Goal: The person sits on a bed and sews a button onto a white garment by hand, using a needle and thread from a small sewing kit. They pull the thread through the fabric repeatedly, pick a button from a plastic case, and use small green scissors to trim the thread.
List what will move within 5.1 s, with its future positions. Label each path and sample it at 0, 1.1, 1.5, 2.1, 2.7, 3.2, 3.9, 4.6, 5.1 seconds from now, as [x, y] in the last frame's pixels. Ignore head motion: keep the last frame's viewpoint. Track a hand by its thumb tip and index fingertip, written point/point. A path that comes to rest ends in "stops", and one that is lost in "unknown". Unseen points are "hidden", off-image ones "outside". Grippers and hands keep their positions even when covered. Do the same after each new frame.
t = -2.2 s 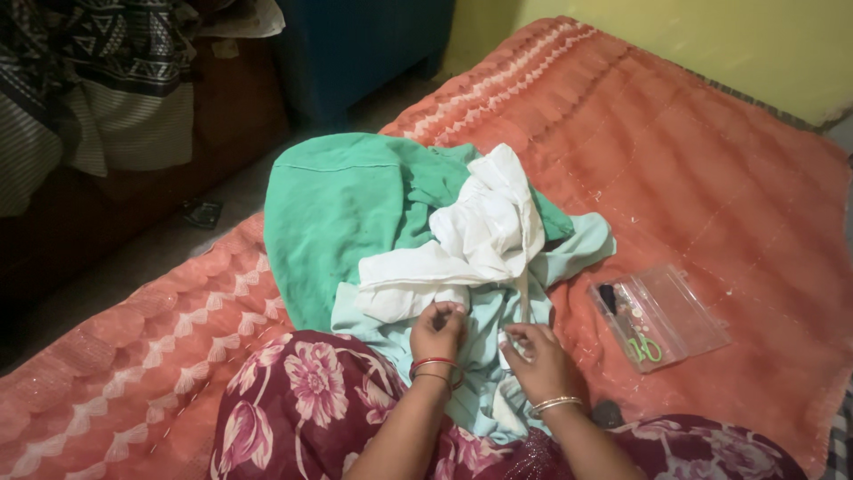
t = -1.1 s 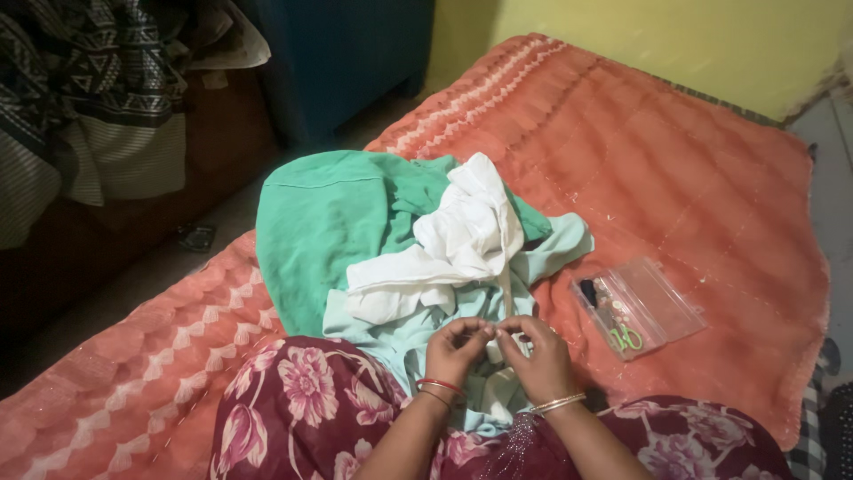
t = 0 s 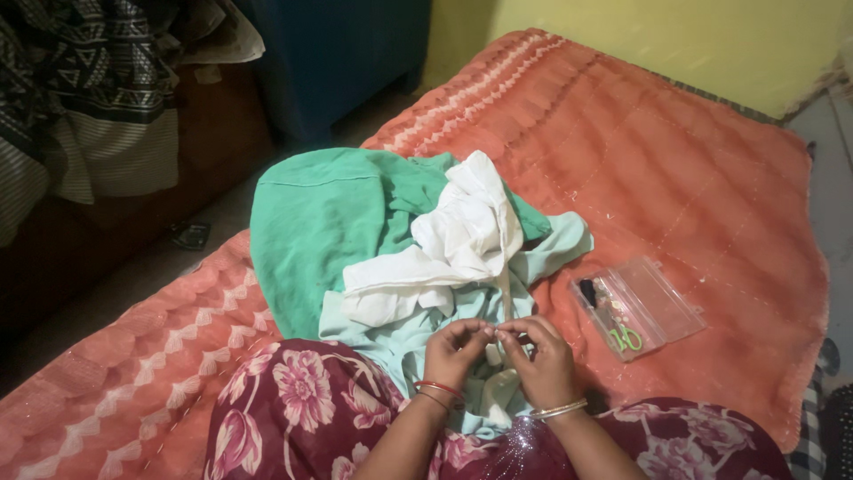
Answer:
sewing needle: [494, 329] [490, 304] [482, 295] stops
left hand: [488, 333]/[489, 327] [492, 317]/[492, 313] stops
right hand: [502, 336]/[502, 326] [494, 307]/[499, 298] [485, 296]/[492, 289] stops

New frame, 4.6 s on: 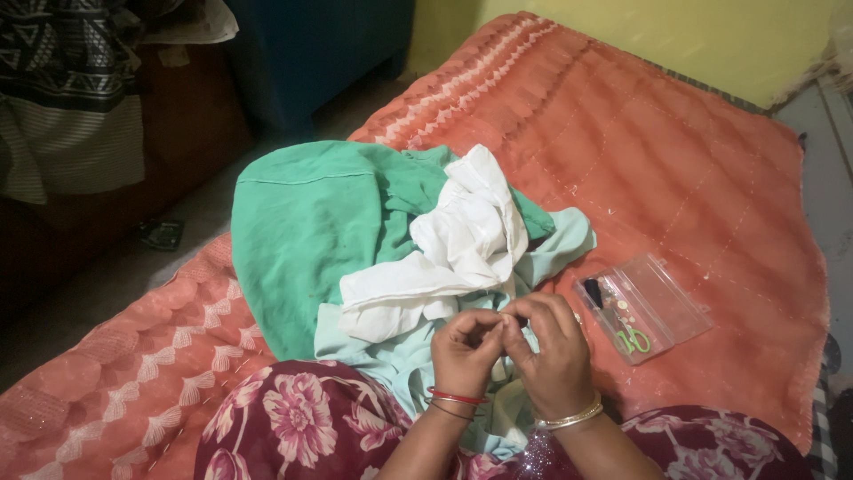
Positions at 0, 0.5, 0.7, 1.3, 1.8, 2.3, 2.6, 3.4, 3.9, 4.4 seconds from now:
small green-handled scissors: [629, 335] [629, 335] [629, 335] [629, 335] [629, 335] [629, 335] [629, 335] [630, 333] [589, 339] [577, 366]
white sewing thread: hidden hidden hidden hidden [511, 308] [525, 325] hidden hidden hidden hidden
left hand: [505, 325]/[504, 322] [506, 326]/[503, 322] [506, 326]/[503, 323] [506, 326]/[504, 322] [503, 319]/[501, 314] [522, 330]/[522, 326] [523, 322]/[523, 323] [527, 308]/[527, 311] [518, 302]/[518, 305] [527, 314]/[519, 314]
right hand: [506, 319]/[513, 308] [508, 319]/[515, 308] [507, 319]/[514, 308] [508, 317]/[515, 308] [525, 309]/[523, 303] [547, 316]/[537, 308] [633, 325]/[631, 321] [623, 341]/[630, 338] [574, 343]/[567, 323] [558, 362]/[535, 356]

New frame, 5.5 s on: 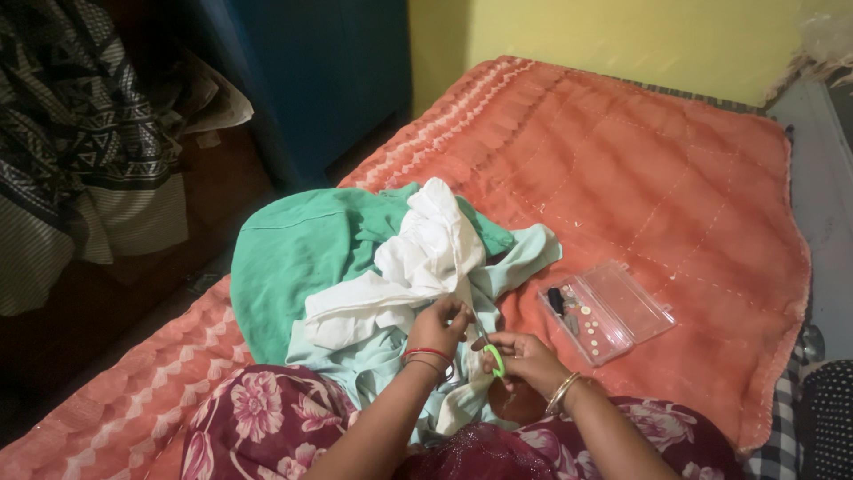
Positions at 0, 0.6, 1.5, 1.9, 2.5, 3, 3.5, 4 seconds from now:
small green-handled scissors: [490, 351] [494, 350] [532, 321] [594, 336] stops
right hand: [489, 357]/[476, 346] [489, 350]/[481, 352] [530, 330]/[524, 313] [601, 338]/[596, 328] [531, 313]/[527, 300] [483, 326]/[477, 324] [489, 321]/[483, 318] [489, 322]/[486, 317]

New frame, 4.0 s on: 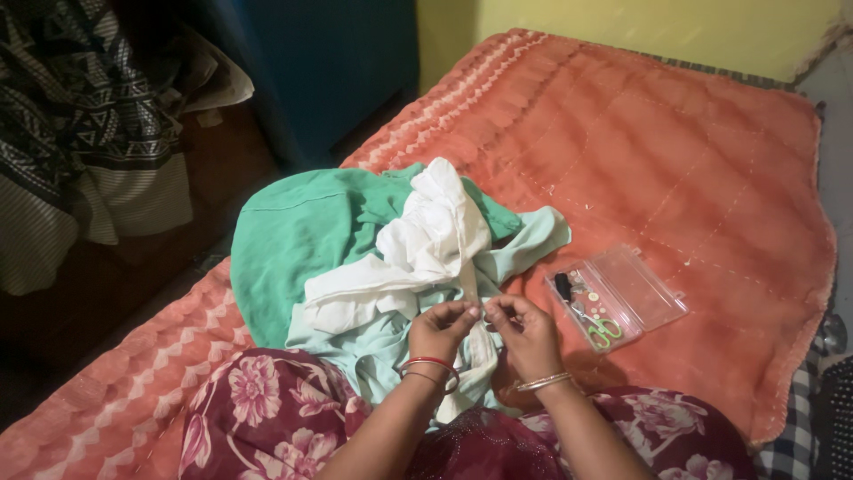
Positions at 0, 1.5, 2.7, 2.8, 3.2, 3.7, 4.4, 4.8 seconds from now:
sewing needle: [484, 305] [481, 302] [489, 291] [489, 289] [495, 282] [502, 284] stops
white sewing thread: [478, 311] [477, 302] [485, 297] [485, 297] [492, 293] [499, 294] stops
left hand: [474, 313]/[473, 308] [477, 304]/[479, 306] [489, 309]/[487, 302] [489, 307]/[488, 300] [494, 302]/[492, 296] [503, 301]/[500, 295] stops
right hand: [491, 310]/[488, 305] [483, 314]/[483, 299] [494, 293]/[499, 287] [495, 291]/[500, 284] [500, 281]/[506, 276] [506, 283]/[512, 278] stops

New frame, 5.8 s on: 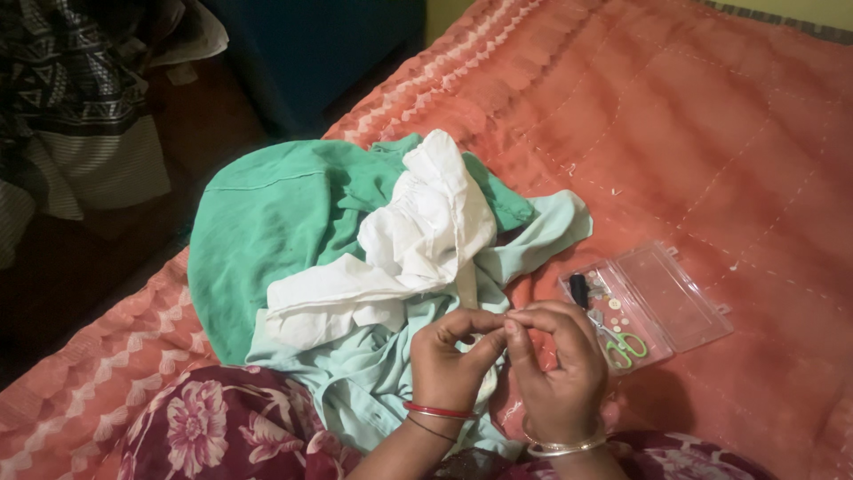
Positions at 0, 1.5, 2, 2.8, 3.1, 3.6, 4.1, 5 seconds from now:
sewing needle: [505, 319] [498, 328] [491, 330] [495, 332] [494, 334] [490, 333] [481, 342] hidden
white sewing thread: [503, 321] [494, 335] [486, 336] [490, 337] [489, 337] [486, 340] [476, 340] [516, 338]
left hand: [505, 333]/[505, 323] [491, 348]/[481, 336] [478, 338]/[478, 330] [486, 355]/[478, 338] [478, 351]/[477, 337] [489, 362]/[477, 344] [465, 338]/[468, 336] [484, 352]/[483, 358]
right hand: [510, 323]/[519, 316] [503, 338]/[496, 333] [502, 341]/[490, 335] [502, 350]/[492, 338] [503, 344]/[495, 338] [500, 348]/[493, 340] [499, 354]/[497, 340] [561, 316]/[560, 311]

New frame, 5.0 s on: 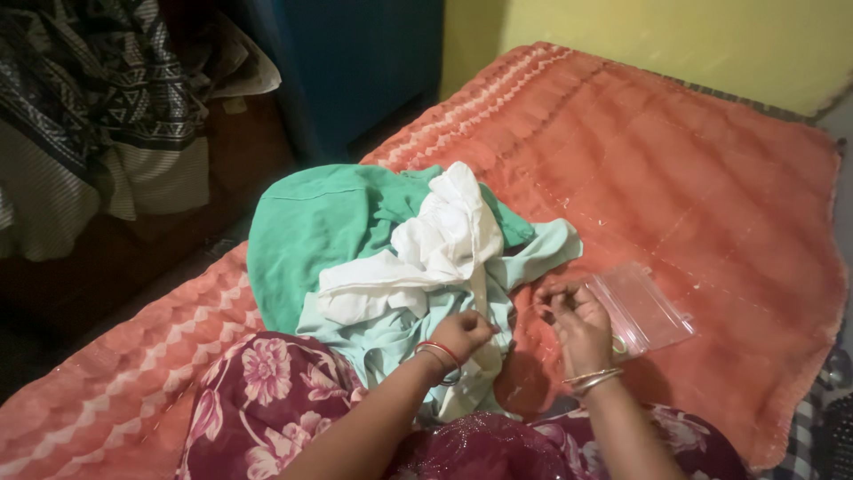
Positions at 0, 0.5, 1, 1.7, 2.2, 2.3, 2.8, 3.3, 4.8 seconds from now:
small green-handled scissors: [617, 343] [617, 343] [617, 343] [617, 343] [617, 343] [617, 343] [617, 343] [617, 343] [595, 338]
white sewing thread: [518, 315] [537, 309] [543, 311] [548, 310] [571, 309] [569, 312] [538, 350] [463, 333] [529, 351]
slim white thread spool: hidden hidden [453, 368] [445, 346] [452, 356] stops
left hand: [492, 328]/[491, 335] [496, 335]/[495, 341] [478, 332]/[476, 338] [457, 322]/[455, 323] [452, 322]/[451, 325] [452, 320]/[450, 321] [449, 329]/[445, 325] [458, 335]/[454, 331] [459, 333]/[468, 329]
right hand: [554, 294]/[554, 291] [599, 271]/[601, 269] [641, 275]/[646, 269] [697, 287]/[708, 280] [746, 284]/[756, 282] [741, 294]/[749, 291] [700, 338]/[702, 333] [462, 343]/[463, 331] [607, 335]/[607, 330]

